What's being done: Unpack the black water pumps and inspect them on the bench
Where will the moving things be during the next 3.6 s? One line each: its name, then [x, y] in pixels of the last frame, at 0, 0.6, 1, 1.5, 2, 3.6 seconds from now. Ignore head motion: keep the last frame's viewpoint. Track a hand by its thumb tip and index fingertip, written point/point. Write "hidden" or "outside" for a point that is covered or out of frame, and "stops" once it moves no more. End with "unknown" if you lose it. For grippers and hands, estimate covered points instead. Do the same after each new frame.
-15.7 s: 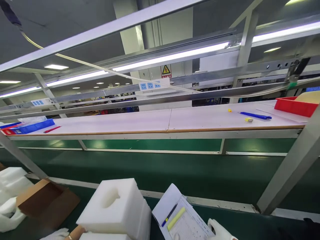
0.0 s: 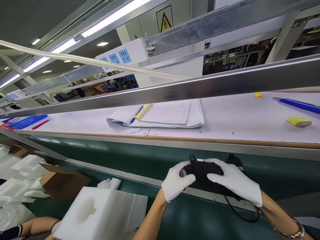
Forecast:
black water pump with cable and controller: [234, 163] [217, 161] [210, 160] [203, 158] [196, 157] [195, 159]
left hand: [192, 177]/[193, 164] [200, 177]/[194, 167] [197, 175]/[190, 165] unknown
right hand: [206, 173]/[202, 162] [198, 164]/[201, 169] [195, 165]/[195, 166] [201, 164]/[198, 165] [209, 150]/[197, 161] outside

